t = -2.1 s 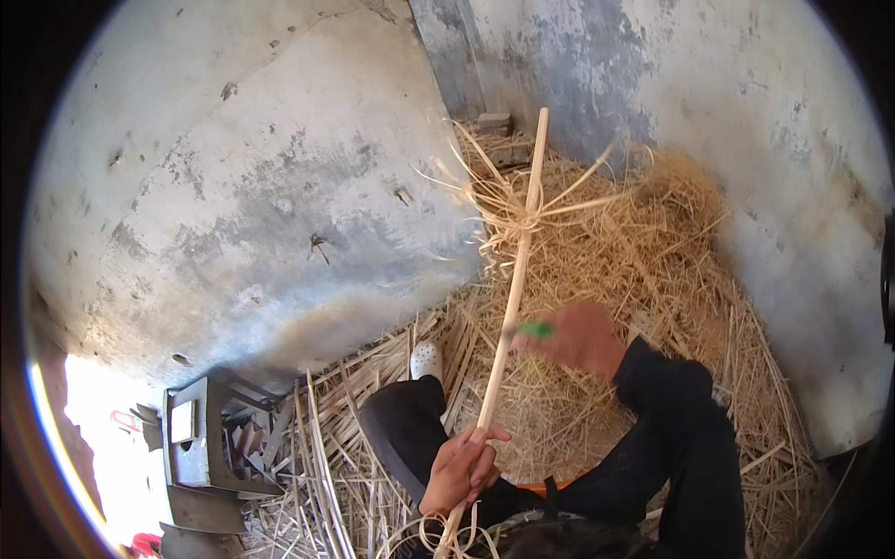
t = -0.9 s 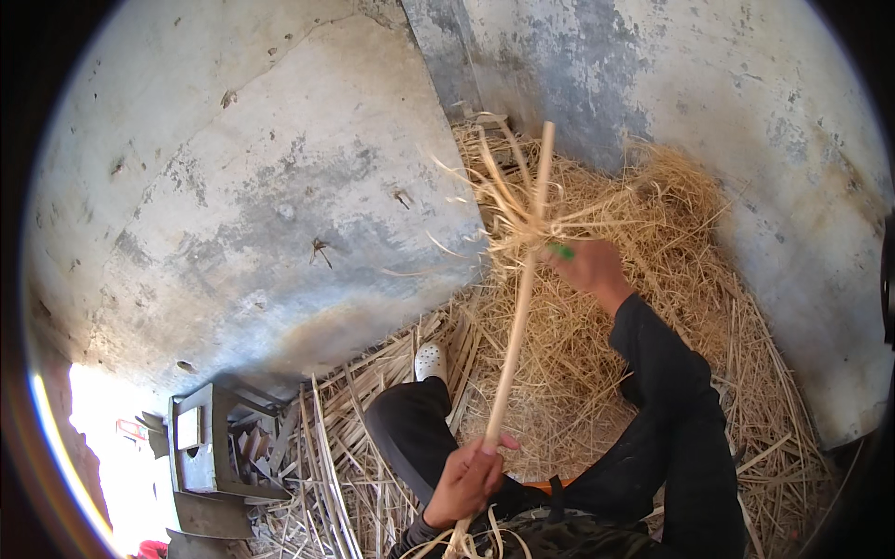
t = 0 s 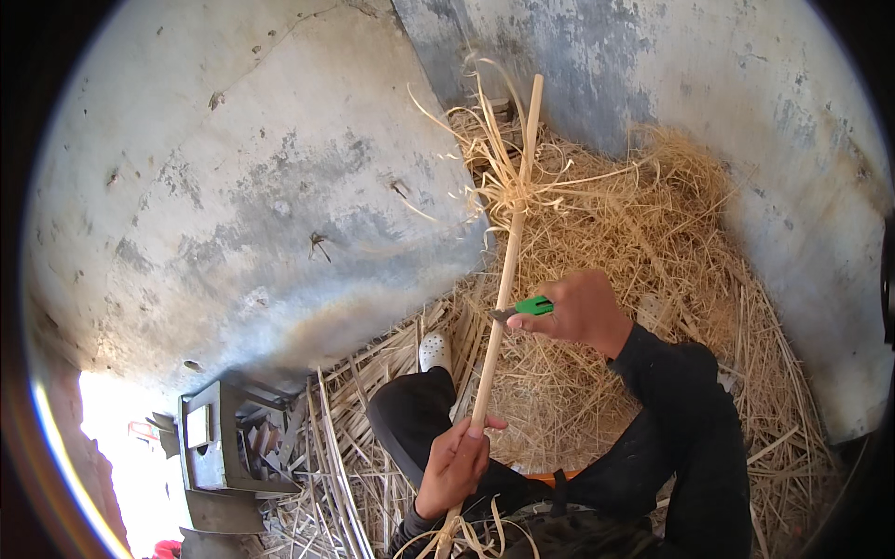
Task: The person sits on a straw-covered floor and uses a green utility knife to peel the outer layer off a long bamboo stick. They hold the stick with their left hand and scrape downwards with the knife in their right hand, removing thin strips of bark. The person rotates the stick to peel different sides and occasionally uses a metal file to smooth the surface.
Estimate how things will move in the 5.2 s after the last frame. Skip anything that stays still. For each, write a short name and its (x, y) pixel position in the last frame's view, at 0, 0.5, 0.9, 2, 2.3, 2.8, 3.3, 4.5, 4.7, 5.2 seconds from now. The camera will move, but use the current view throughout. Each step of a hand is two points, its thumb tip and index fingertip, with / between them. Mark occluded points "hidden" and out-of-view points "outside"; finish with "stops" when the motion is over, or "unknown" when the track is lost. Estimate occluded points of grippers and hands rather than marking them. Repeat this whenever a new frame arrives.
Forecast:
long bamboo stick: (501, 314) (499, 317) (504, 324) (535, 322) (503, 327) (508, 344) (506, 335) (464, 349) (471, 349) (485, 336)
green utility knife: (531, 306) (517, 349) (521, 343) (582, 244) (514, 379) (539, 311) (527, 337) (479, 421) (486, 410) (525, 291)
left hand: (475, 426)/(501, 426) (475, 426)/(499, 424) (482, 431)/(506, 429) (499, 442)/(520, 440) (479, 429)/(502, 428) (482, 448)/(504, 447) (481, 444)/(502, 441) (448, 447)/(473, 445) (453, 451)/(476, 448) (461, 448)/(488, 444)
right hand: (513, 330)/(560, 313) (503, 371)/(546, 346) (512, 347)/(550, 328) (554, 259)/(588, 267) (500, 393)/(536, 365) (523, 324)/(559, 323) (508, 352)/(550, 349) (458, 434)/(497, 426) (466, 422)/(507, 407) (501, 327)/(553, 322)

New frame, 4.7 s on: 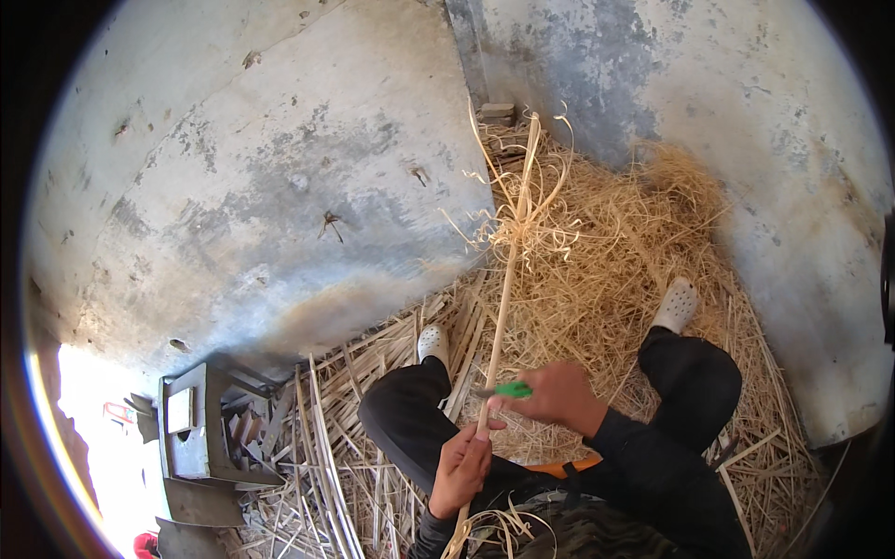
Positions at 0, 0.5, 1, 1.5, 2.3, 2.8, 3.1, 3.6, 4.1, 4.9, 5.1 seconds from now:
long bamboo stick: (501, 328) (516, 315) (514, 308) (524, 304) (542, 309) (538, 306) (534, 309) (525, 309) (532, 315) (519, 307) (532, 314)
green utility knife: (510, 390) (551, 277) (542, 288) (538, 325) (574, 265) (569, 274) (543, 339) (540, 314) (570, 252) (540, 325) (569, 255)
left hand: (483, 430)/(502, 428) (493, 425)/(515, 423) (499, 407)/(517, 405) (504, 410)/(522, 407) (518, 425)/(533, 424) (510, 422)/(528, 420) (509, 424)/(527, 419) (503, 424)/(521, 420) (509, 432)/(528, 429) (499, 425)/(517, 417) (509, 433)/(524, 425)
right hand: (494, 401)/(527, 388) (529, 309)/(572, 309) (529, 309)/(568, 302) (529, 334)/(569, 320) (556, 273)/(582, 282) (549, 293)/(585, 293) (534, 361)/(556, 332) (528, 334)/(562, 317) (551, 260)/(584, 270) (527, 340)/(568, 334) (550, 268)/(588, 276)

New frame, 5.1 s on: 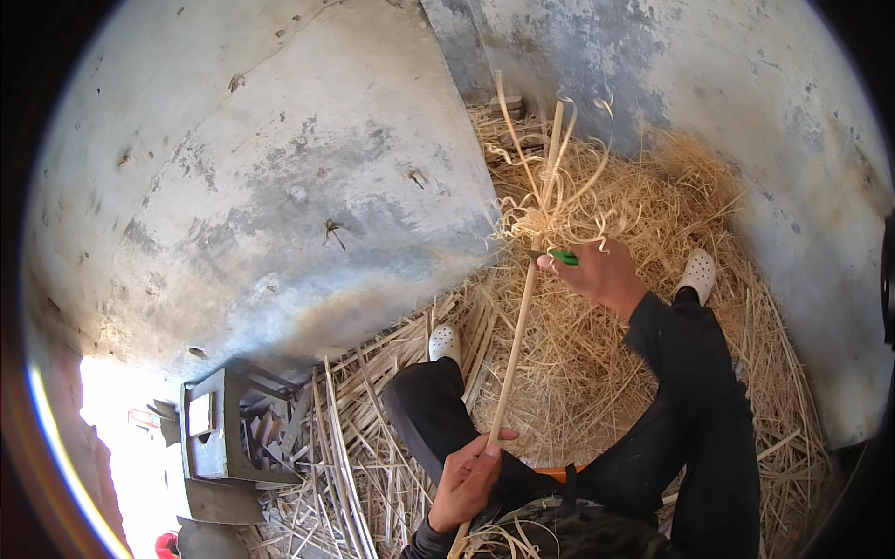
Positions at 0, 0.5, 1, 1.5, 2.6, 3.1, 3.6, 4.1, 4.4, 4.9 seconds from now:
long bamboo stick: (522, 321) (512, 323) (526, 328) (360, 215) (492, 335) (512, 304) (548, 318) (514, 308) (523, 312) (524, 329)
green utility knife: (564, 257) (546, 285) (583, 238) (603, 248) (574, 249) (590, 215) (607, 205) (564, 283) (545, 303) (543, 332)
left hand: (493, 444)/(512, 435) (496, 439)/(510, 428) (496, 453)/(513, 442) (417, 282)/(429, 267) (513, 299)/(529, 301) (480, 385)/(471, 374) (519, 456)/(500, 428) (502, 376)/(520, 370) (502, 387)/(522, 381) (499, 418)/(522, 412)
right hand: (542, 272)/(587, 278) (524, 299)/(568, 300) (560, 247)/(598, 263) (584, 248)/(604, 272) (546, 237)/(552, 256) (566, 209)/(570, 230) (585, 196)/(588, 217) (547, 293)/(574, 306) (524, 333)/(568, 322) (536, 335)/(575, 321)

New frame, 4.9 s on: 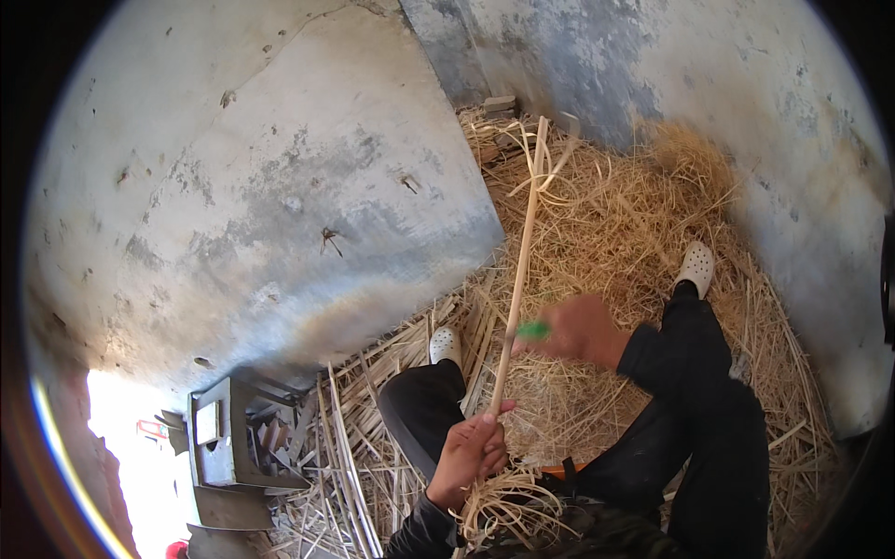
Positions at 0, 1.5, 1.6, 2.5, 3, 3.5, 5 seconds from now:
long bamboo stick: (512, 328) (537, 336) (540, 334) (493, 333) (502, 339) (497, 334) (524, 341)
green utility knife: (533, 330) (587, 214) (589, 214) (509, 361) (540, 266) (522, 326) (579, 215)
left hand: (490, 417)/(514, 410) (497, 441)/(525, 436) (501, 444)/(529, 438) (479, 415)/(487, 393) (484, 433)/(483, 408) (484, 433)/(481, 406) (497, 457)/(497, 431)
right hand: (524, 334)/(565, 318) (562, 225)/(604, 238) (568, 218)/(611, 229) (498, 368)/(545, 345) (514, 307)/(559, 303) (511, 337)/(557, 326) (558, 225)/(600, 237)

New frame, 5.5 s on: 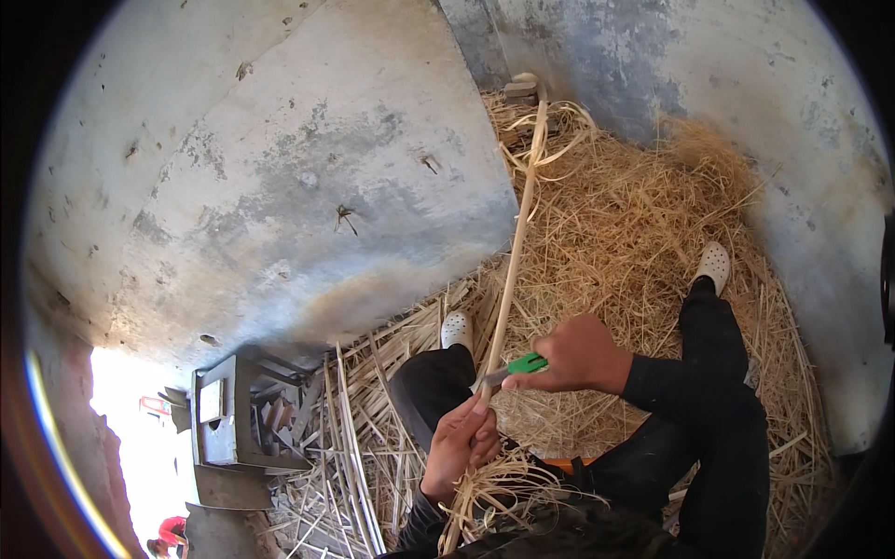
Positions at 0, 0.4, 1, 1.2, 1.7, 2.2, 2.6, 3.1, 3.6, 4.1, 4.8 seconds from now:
long bamboo stick: (505, 307) (508, 316) (516, 323) (525, 327) (542, 327) (508, 304) (516, 306) (520, 308) (562, 325) (513, 307) (516, 304)
green utility knife: (526, 365) (527, 329) (530, 339) (567, 253) (603, 204) (528, 367) (532, 340) (551, 288) (619, 187) (538, 354) (534, 333)
left hand: (479, 404)/(497, 383) (493, 410)/(500, 383) (499, 421)/(504, 394) (501, 428)/(508, 402) (517, 434)/(528, 409) (479, 397)/(502, 386) (488, 396)/(510, 403) (489, 406)/(512, 417) (512, 436)/(533, 451) (492, 400)/(510, 408) (493, 407)/(510, 416)
right hand: (513, 370)/(562, 348) (515, 351)/(563, 330) (522, 333)/(569, 321) (543, 280)/(586, 286) (581, 214)/(622, 229) (515, 376)/(559, 350) (521, 353)/(558, 328) (531, 323)/(574, 306) (600, 195)/(634, 212) (526, 357)/(570, 336) (519, 350)/(570, 323)

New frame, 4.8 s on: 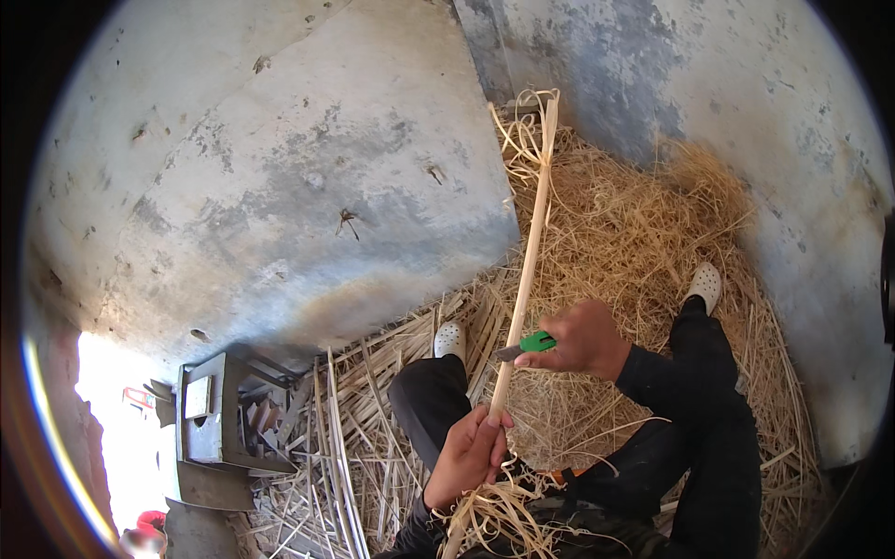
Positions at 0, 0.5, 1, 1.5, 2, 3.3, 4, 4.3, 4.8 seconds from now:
long bamboo stick: (520, 313) (559, 335) (506, 320) (516, 328) (520, 327) (527, 337) (554, 342) (502, 330) (512, 325)
green utility knife: (536, 342) (616, 213) (526, 363) (554, 280) (545, 312) (567, 272) (611, 213) (560, 290) (522, 367)
left hand: (495, 412)/(510, 422) (516, 442)/(530, 452) (489, 407)/(503, 416) (493, 415)/(506, 425) (497, 425)/(509, 434) (496, 430)/(511, 437) (512, 451)/(524, 456) (490, 423)/(504, 418) (498, 421)/(505, 398)
right hand: (522, 358)/(570, 334) (593, 218)/(626, 236) (515, 375)/(553, 353) (530, 315)/(569, 305) (530, 329)/(560, 313) (540, 302)/(576, 300) (587, 220)/(620, 239) (541, 304)/(584, 308) (510, 375)/(548, 349)

